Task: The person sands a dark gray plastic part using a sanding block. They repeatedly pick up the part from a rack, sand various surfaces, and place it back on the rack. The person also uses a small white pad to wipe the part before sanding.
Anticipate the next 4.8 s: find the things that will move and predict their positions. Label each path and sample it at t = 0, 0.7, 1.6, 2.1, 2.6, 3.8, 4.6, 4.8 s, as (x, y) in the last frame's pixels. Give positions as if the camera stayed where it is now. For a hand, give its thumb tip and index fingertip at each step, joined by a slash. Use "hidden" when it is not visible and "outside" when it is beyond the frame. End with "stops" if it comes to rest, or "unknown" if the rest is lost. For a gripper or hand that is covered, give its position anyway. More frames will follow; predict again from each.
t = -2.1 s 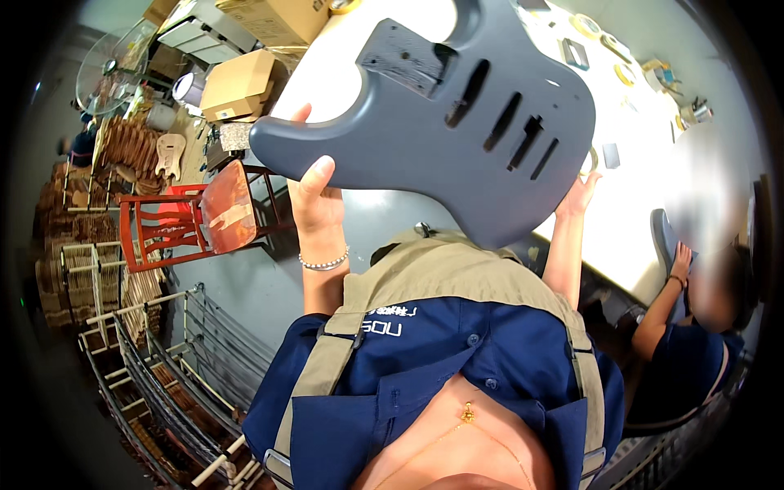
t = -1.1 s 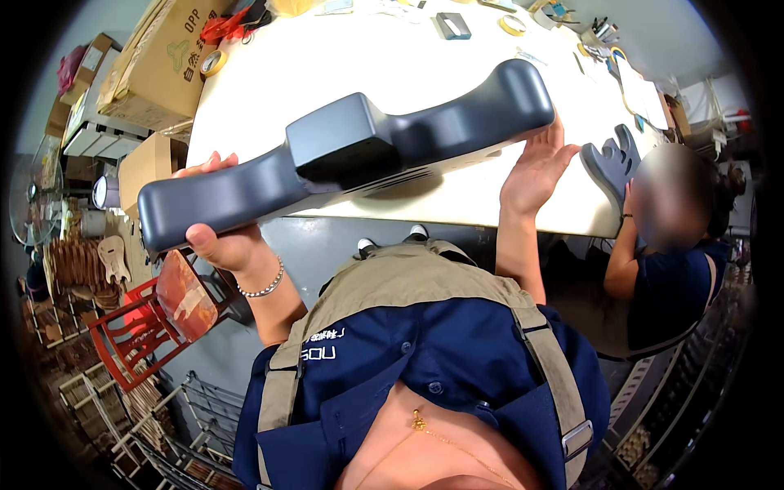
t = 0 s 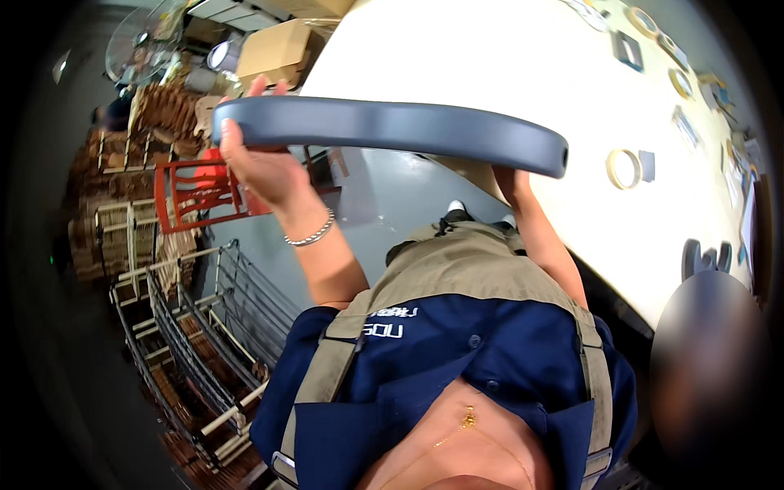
dark gray guitar body: (398, 129) (409, 106) (488, 146) (525, 179) (534, 191) (495, 409) (514, 489) outside
left hand: (224, 123)/(233, 95) (233, 188)/(268, 179) (264, 154)/(292, 142) (284, 160)/(326, 148) (318, 141)/(377, 161) (513, 348)/(524, 368) outside outside
right hand: (514, 140)/(498, 130) (580, 104)/(544, 94) (657, 153)/(595, 114) (678, 212)/(638, 157) (648, 302)/(635, 243) (447, 458)/(474, 430) (516, 481)/(528, 470) outside

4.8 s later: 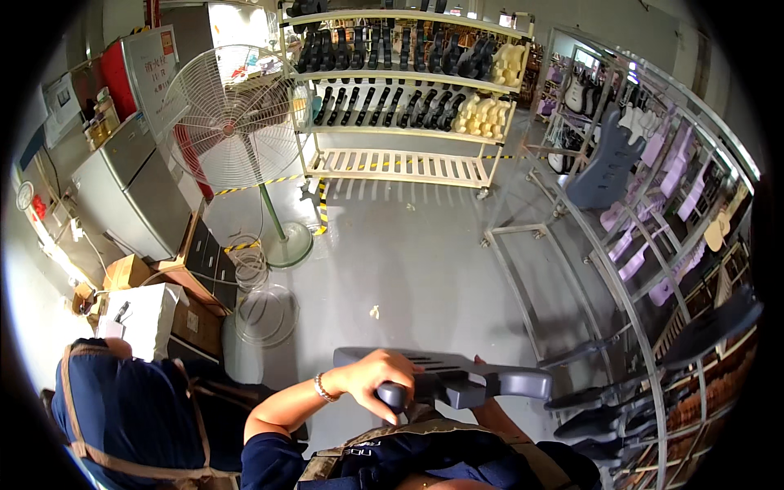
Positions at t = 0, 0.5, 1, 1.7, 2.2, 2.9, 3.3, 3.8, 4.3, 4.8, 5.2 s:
dark gray guitar body: (447, 380) (421, 180) (402, 74) (354, 20) (329, 20) (321, 23) (319, 27) (325, 20) (330, 21) hidden hidden
left hand: (395, 420)/(404, 399) (368, 205)/(379, 210) (383, 111)/(382, 110) (345, 29)/(349, 32) (324, 23)/(327, 26) (321, 16)/(326, 25) (318, 19)/(320, 25) (319, 14)/(317, 26) (336, 50)/(332, 50) (406, 221)/(407, 234) (457, 241)/(462, 250)
right hand: (465, 348)/(443, 354) (453, 165)/(438, 168) (427, 59)/(417, 64) outside outside outside outside (342, 3)/(341, 7) (349, 8)/(348, 7) (376, 148)/(375, 157) (427, 234)/(429, 241)

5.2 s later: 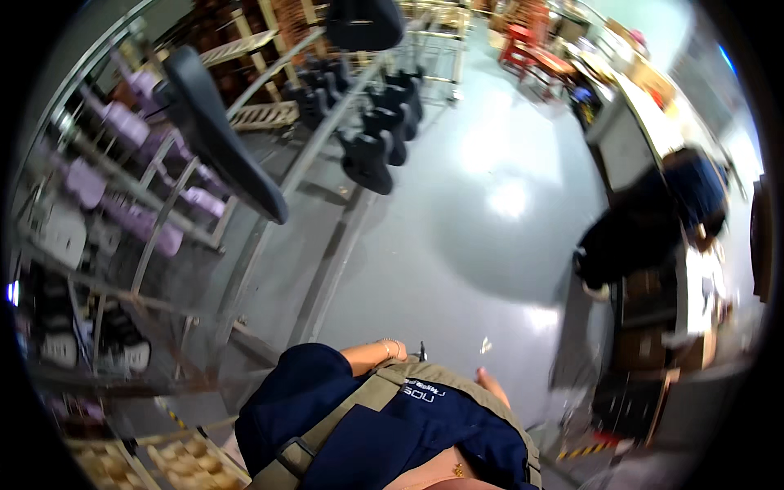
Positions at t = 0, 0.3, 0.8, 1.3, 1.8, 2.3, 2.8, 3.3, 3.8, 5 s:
dark gray guitar body: (220, 135) (220, 135) (198, 137) (187, 138) (160, 188) (392, 186) (555, 93) (604, 83) (634, 102) (657, 108)
metal wire hook: hidden hidden (185, 105) (184, 80) (190, 73) hidden hidden hidden hidden hidden
left hand: (407, 364)/(399, 355) (361, 206)/(325, 180) (217, 103)/(178, 98) (201, 105)/(161, 97) (180, 152)/(117, 158) (436, 167)/(392, 144) (574, 90)/(570, 74) (592, 34)/(593, 29) (607, 60)/(607, 60) (641, 60)/(645, 73)
right hand: (490, 363)/(477, 363) (420, 198)/(418, 203) (185, 106)/(182, 107) (184, 99)/(185, 92) (203, 77)/(201, 81) (444, 206)/(447, 198) (549, 169)/(541, 181) (638, 142)/(622, 133) (671, 139)/(658, 135) (683, 148)/(673, 145)

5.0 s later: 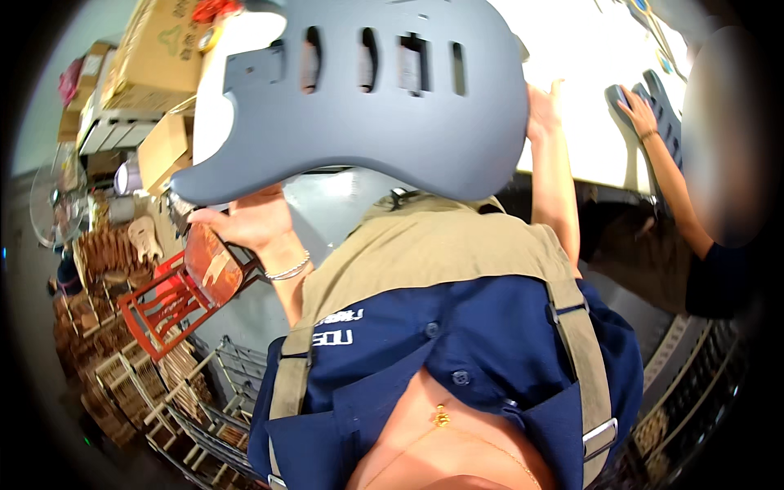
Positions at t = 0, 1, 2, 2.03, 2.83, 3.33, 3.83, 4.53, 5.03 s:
dark gray guitar body: (374, 98) (420, 92) (367, 56) (363, 56) (301, 110) (307, 152) (317, 99) (362, 117) (391, 106)
left hand: (188, 221)/(221, 151) (236, 180)/(250, 90) (178, 61)/(153, 66) (167, 67)/(148, 67) (130, 165)/(129, 152) (131, 221)/(142, 167) (190, 243)/(215, 229) (184, 212)/(200, 201) (203, 188)/(234, 173)
right hand: (566, 76)/(505, 71) (510, 99)/(492, 89) (651, 113)/(576, 28) (643, 110)/(565, 29) (481, 67)/(451, 60) (426, 92)/(411, 114) (489, 40)/(449, 43) (534, 39)/(465, 41) (567, 72)/(516, 59)

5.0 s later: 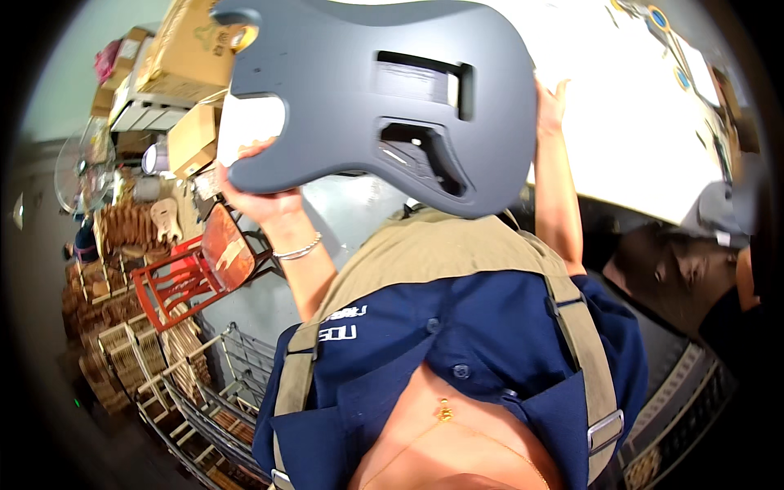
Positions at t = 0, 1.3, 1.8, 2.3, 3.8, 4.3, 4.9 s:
dark gray guitar body: (386, 104) (538, 317) (528, 435) (601, 457) hidden hidden hidden
left hand: (216, 165)/(244, 154) (472, 356)/(491, 337) (541, 443)/(544, 431) (601, 426)/(600, 421) unknown
right hand: (570, 76)/(519, 65) (526, 329)/(526, 288) (540, 445)/(545, 431) (592, 481)/(598, 468) unknown

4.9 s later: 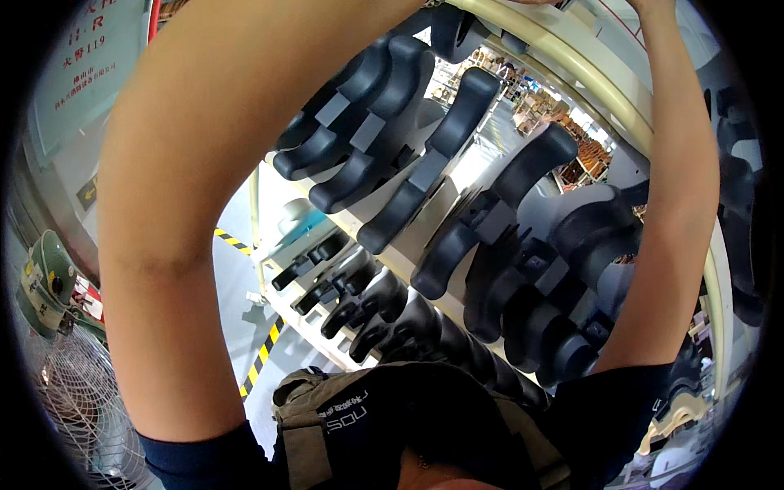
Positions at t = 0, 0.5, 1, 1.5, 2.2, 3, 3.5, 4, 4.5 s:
dark gray guitar body: (584, 5) outside outside hidden hidden hidden hidden hidden hidden
left hand: outside outside (476, 137)/(450, 102) outside outside unknown

